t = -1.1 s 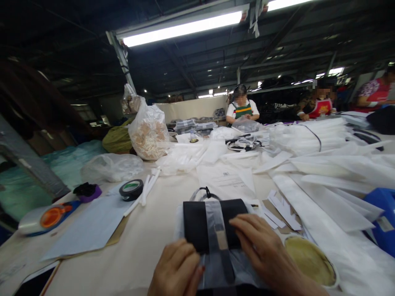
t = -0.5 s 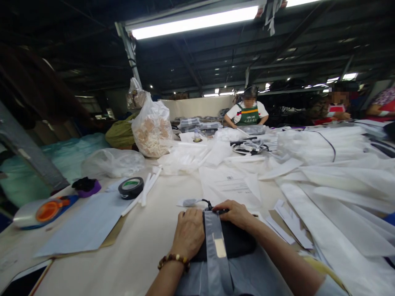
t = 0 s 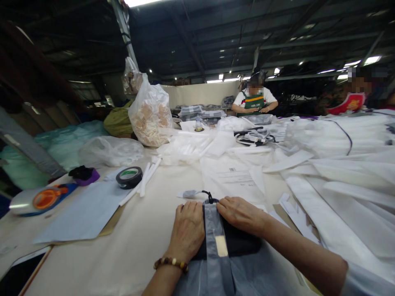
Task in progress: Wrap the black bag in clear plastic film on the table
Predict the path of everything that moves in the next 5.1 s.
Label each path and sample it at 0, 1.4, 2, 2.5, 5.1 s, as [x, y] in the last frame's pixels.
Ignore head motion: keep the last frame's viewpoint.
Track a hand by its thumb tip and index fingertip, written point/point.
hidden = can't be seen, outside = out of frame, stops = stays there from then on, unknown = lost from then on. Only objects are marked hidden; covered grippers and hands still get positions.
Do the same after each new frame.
black bag with translucent wrapping: [222, 257] [218, 262] [221, 266] stops
clear plastic film strip: hidden [165, 236] outside [127, 295] hidden
left hand: [199, 213]/[204, 212] [162, 239]/[169, 226] [146, 287]/[148, 282] [143, 288]/[146, 273] unknown
right hand: [223, 211]/[222, 215] [217, 267]/[203, 239] [221, 268]/[203, 245] [222, 268]/[203, 246] unknown

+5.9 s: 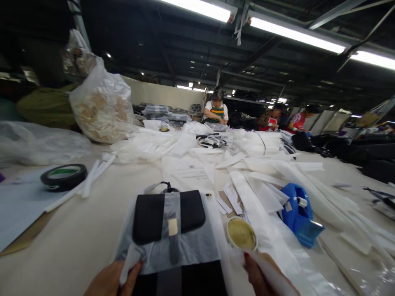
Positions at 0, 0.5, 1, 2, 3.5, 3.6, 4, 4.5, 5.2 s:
clear plastic film strip: [234, 253] [170, 269] [145, 262] [117, 268] [137, 265] [138, 264] [140, 263] [162, 255] [166, 256]

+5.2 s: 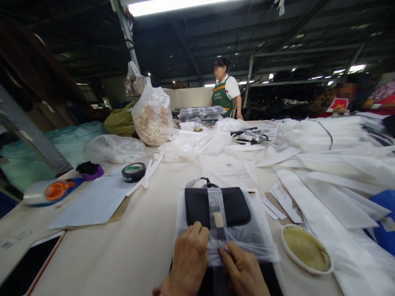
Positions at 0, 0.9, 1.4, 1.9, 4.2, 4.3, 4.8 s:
clear plastic film strip: [217, 251] [218, 251] [220, 249] [222, 243] hidden hidden hidden
left hand: [196, 238]/[206, 244] [205, 244]/[212, 249] [201, 239]/[204, 247] [203, 237]/[204, 246] unknown
right hand: [221, 249]/[227, 267] [225, 258]/[224, 274] [232, 253]/[231, 271] [238, 239]/[236, 255] outside outside outside

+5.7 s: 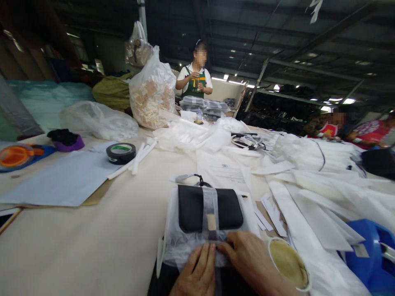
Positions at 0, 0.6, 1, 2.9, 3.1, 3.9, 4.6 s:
piece of clear tape: hidden hidden hidden hidden outside [303, 274] [220, 254]
left hand: [209, 272]/[216, 258] [214, 282]/[216, 257] [208, 282]/[217, 256] unknown
right hand: [223, 242]/[228, 252] [226, 241]/[228, 247] [231, 243]/[239, 241] unknown

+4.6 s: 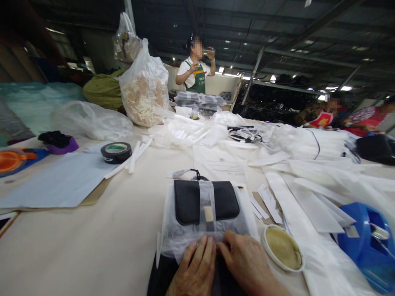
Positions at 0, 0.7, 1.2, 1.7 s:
black bag with translucent wrapping: [209, 234] [209, 234] [210, 235] [204, 257]
piece of clear tape: [217, 243] [226, 245] hidden hidden
left hand: [209, 270]/[216, 251] [211, 269]/[215, 249] [166, 243]/[160, 221] [143, 226]/[150, 208]
right hand: [224, 241]/[225, 249] [241, 243]/[241, 241] unknown

